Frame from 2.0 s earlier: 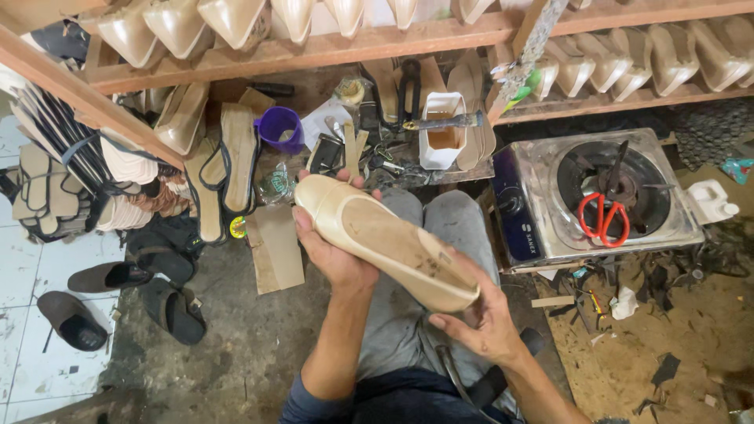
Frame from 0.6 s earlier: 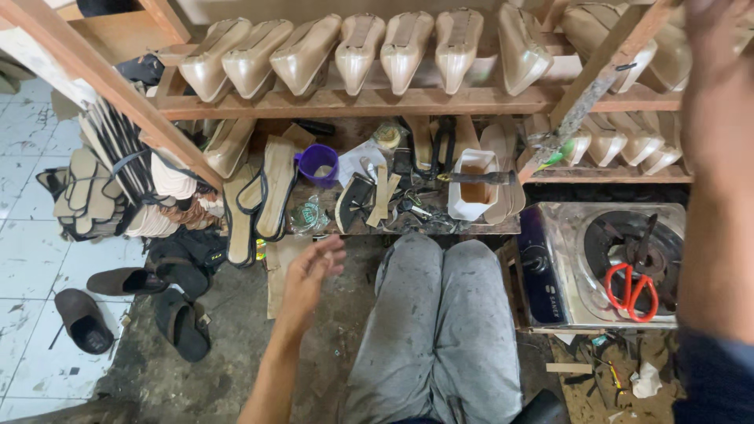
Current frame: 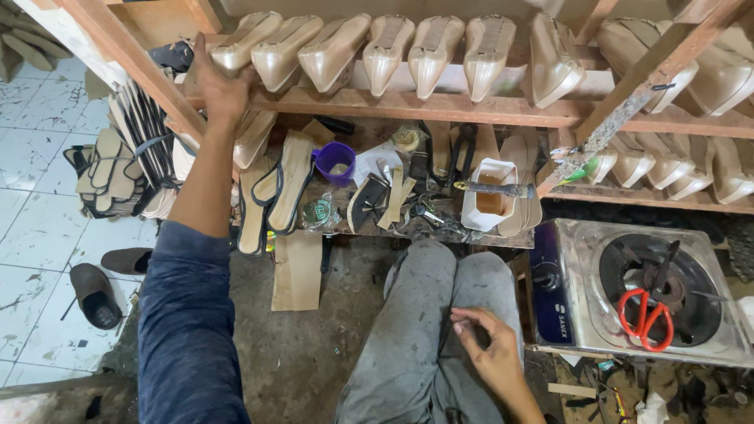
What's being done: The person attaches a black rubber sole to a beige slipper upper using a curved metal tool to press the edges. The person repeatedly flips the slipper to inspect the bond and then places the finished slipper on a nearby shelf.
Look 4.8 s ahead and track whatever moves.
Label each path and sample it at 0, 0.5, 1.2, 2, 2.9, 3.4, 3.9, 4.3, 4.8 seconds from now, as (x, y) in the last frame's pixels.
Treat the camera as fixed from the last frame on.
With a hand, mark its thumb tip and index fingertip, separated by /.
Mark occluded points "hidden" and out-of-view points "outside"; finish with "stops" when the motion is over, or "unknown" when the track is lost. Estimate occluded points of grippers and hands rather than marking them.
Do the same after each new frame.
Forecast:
beige slipper upper on a last: (245, 42) (187, 74) (487, 300) (458, 339) (458, 318) (453, 322) (448, 317) (450, 300) (480, 285)
left hand: (257, 48)/outside (192, 92)/(160, 82) (460, 334)/(453, 267) (467, 311)/(469, 288) (466, 324)/(469, 286) (465, 336)/(462, 299) (454, 317)/(448, 287) (416, 296)/(394, 242) (386, 273)/(383, 235)
right hand: (457, 328)/(455, 312) (460, 325)/(457, 305) (471, 337)/(474, 285) (459, 334)/(470, 261) (448, 345)/(459, 307) (448, 353)/(461, 313) (445, 351)/(461, 304) (524, 335)/(493, 306) (542, 326)/(542, 283)

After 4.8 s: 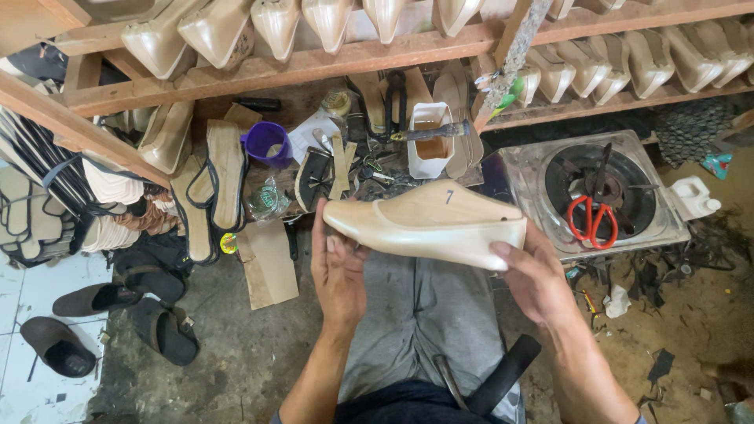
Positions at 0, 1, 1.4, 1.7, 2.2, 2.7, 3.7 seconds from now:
beige slipper upper on a last: (426, 226) (447, 251) (420, 257) (418, 263) (397, 273) (392, 274) (403, 293)
left hand: (335, 239)/(325, 202) (339, 206)/(347, 173) (328, 184)/(359, 167) (339, 191)/(359, 161) (305, 227)/(339, 181) (387, 244)/(379, 215) (388, 246)/(394, 227)
right hand: (491, 249)/(487, 209) (516, 318)/(530, 277) (506, 295)/(448, 299) (487, 314)/(456, 298) (420, 359)/(455, 314) (442, 300)/(436, 276) (389, 233)/(375, 215)

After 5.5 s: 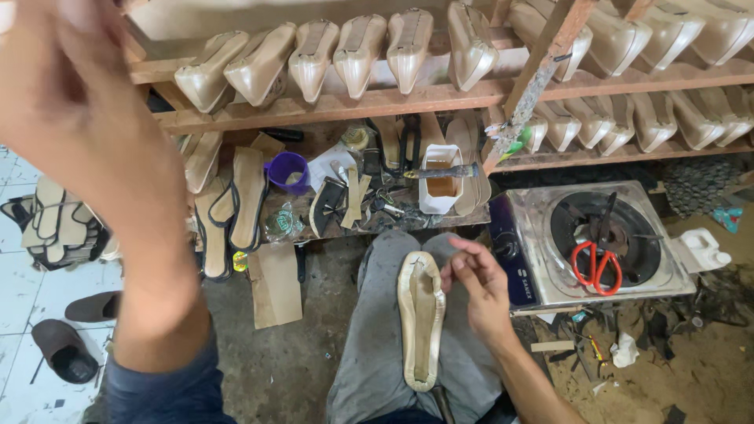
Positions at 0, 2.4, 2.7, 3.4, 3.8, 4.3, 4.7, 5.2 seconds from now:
beige slipper upper on a last: (421, 319) (421, 319) (421, 319) (426, 330) (393, 252) (394, 255) (393, 256) (384, 257)
black rubber sole: hidden hidden hidden (498, 227) (485, 205) (506, 235) (504, 233) (426, 275)
right hand: (458, 260)/(450, 240) (451, 278)/(438, 266) (453, 259)/(438, 242) (521, 231)/(517, 214) (510, 205)/(504, 188) (515, 202)/(464, 190) (511, 200)/(465, 189) (443, 270)/(440, 266)

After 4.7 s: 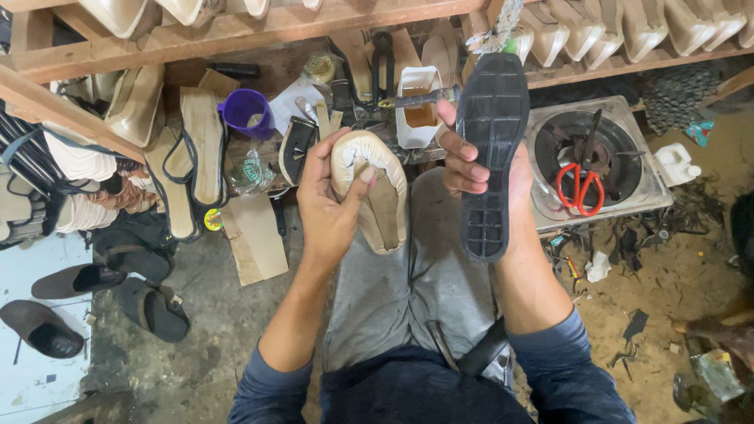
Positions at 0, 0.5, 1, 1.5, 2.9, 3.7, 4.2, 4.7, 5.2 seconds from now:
beige slipper upper on a last: (371, 191) (366, 192) (366, 190) (366, 190) (343, 192) (343, 192) (346, 197) (402, 179) (417, 265)
black rubber sole: (490, 155) (409, 210) (396, 213) (396, 215) (351, 214) (345, 208) (353, 208) (400, 206) (432, 295)
left hand: (374, 172)/(349, 131) (359, 160)/(366, 124) (388, 175)/(374, 135) (386, 173)/(376, 139) (316, 160)/(323, 141) (312, 159)/(318, 141) (363, 206)/(314, 142) (382, 201)/(340, 179) (425, 337)/(400, 301)
right hand: (497, 118)/(446, 109) (427, 203)/(423, 199) (412, 207)/(411, 199) (411, 208)/(412, 199) (365, 221)/(364, 233) (362, 211)/(361, 224) (367, 212)/(368, 226) (464, 232)/(456, 212) (438, 278)/(458, 236)

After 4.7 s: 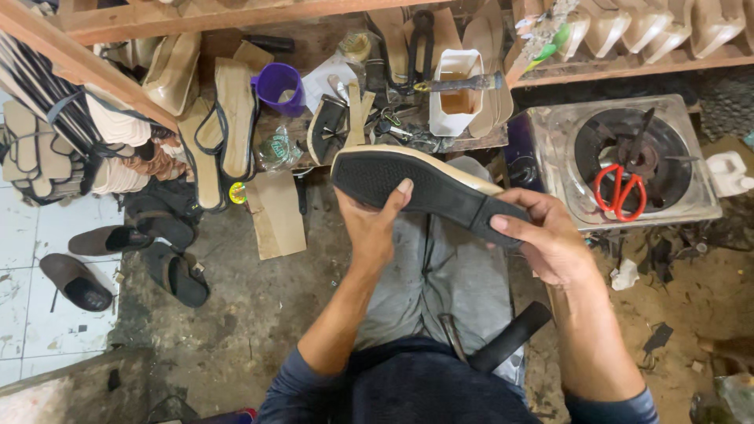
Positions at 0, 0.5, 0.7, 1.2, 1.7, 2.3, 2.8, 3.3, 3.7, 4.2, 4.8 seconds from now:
beige slipper upper on a last: (430, 168) (437, 257) (434, 264) (437, 261) (437, 255) (436, 255) (448, 199) (439, 193) (431, 194) (424, 194) (413, 201)
black rubber sole: (426, 196) (450, 290) (437, 291) (436, 286) (435, 278) (436, 277) (455, 232) (446, 226) (438, 226) (417, 231) (414, 227)
left hand: (408, 189)/(367, 163) (439, 331)/(416, 292) (422, 291)/(413, 267) (428, 271)/(421, 248) (429, 261)/(422, 239) (435, 255)/(426, 208) (462, 234)/(453, 176) (462, 238)/(465, 187) (451, 228)/(446, 193) (427, 239)/(423, 203) (402, 224)/(394, 200)
right hand: (491, 229)/(484, 208) (458, 273)/(483, 232) (443, 282)/(464, 246) (441, 281)/(458, 247) (441, 274)/(460, 243) (444, 268)/(487, 185) (454, 247)/(495, 198) (456, 231)/(476, 215) (442, 227)/(476, 200) (419, 236)/(436, 221) (421, 240)/(436, 190)

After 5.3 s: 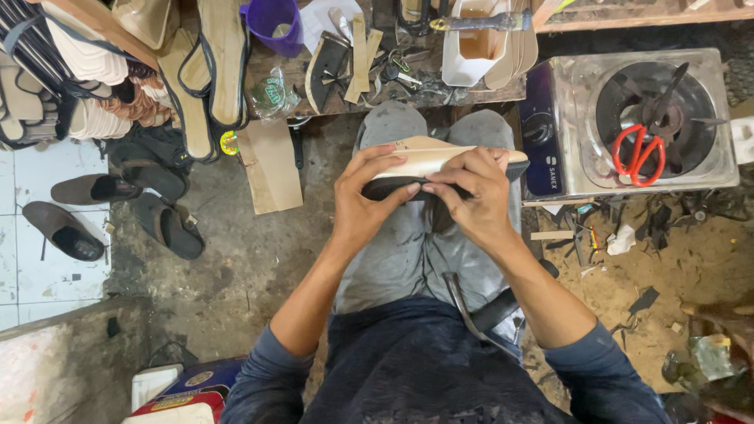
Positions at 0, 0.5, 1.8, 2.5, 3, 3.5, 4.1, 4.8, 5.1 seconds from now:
beige slipper upper on a last: (434, 159) (439, 161) (420, 163) (415, 169) (411, 175) (412, 177) (414, 172) (434, 171) (443, 175)
black rubber sole: (434, 185) (434, 189) (430, 188) (425, 193) (420, 198) (418, 201) (417, 195) (432, 198) (433, 204)
left hand: (415, 190)/(403, 159) (413, 190)/(404, 161) (463, 192)/(467, 150) (467, 195)/(475, 153) (471, 190)/(476, 158) (474, 192)/(480, 163) (474, 192)/(480, 153) (440, 203)/(434, 155) (441, 213)/(444, 164)
right hand: (429, 189)/(434, 179) (456, 192)/(466, 173) (483, 188)/(489, 172) (487, 191)/(493, 176) (485, 192)/(495, 174) (481, 188)/(484, 164) (477, 179)/(482, 153) (437, 208)/(455, 172) (452, 207)/(459, 192)

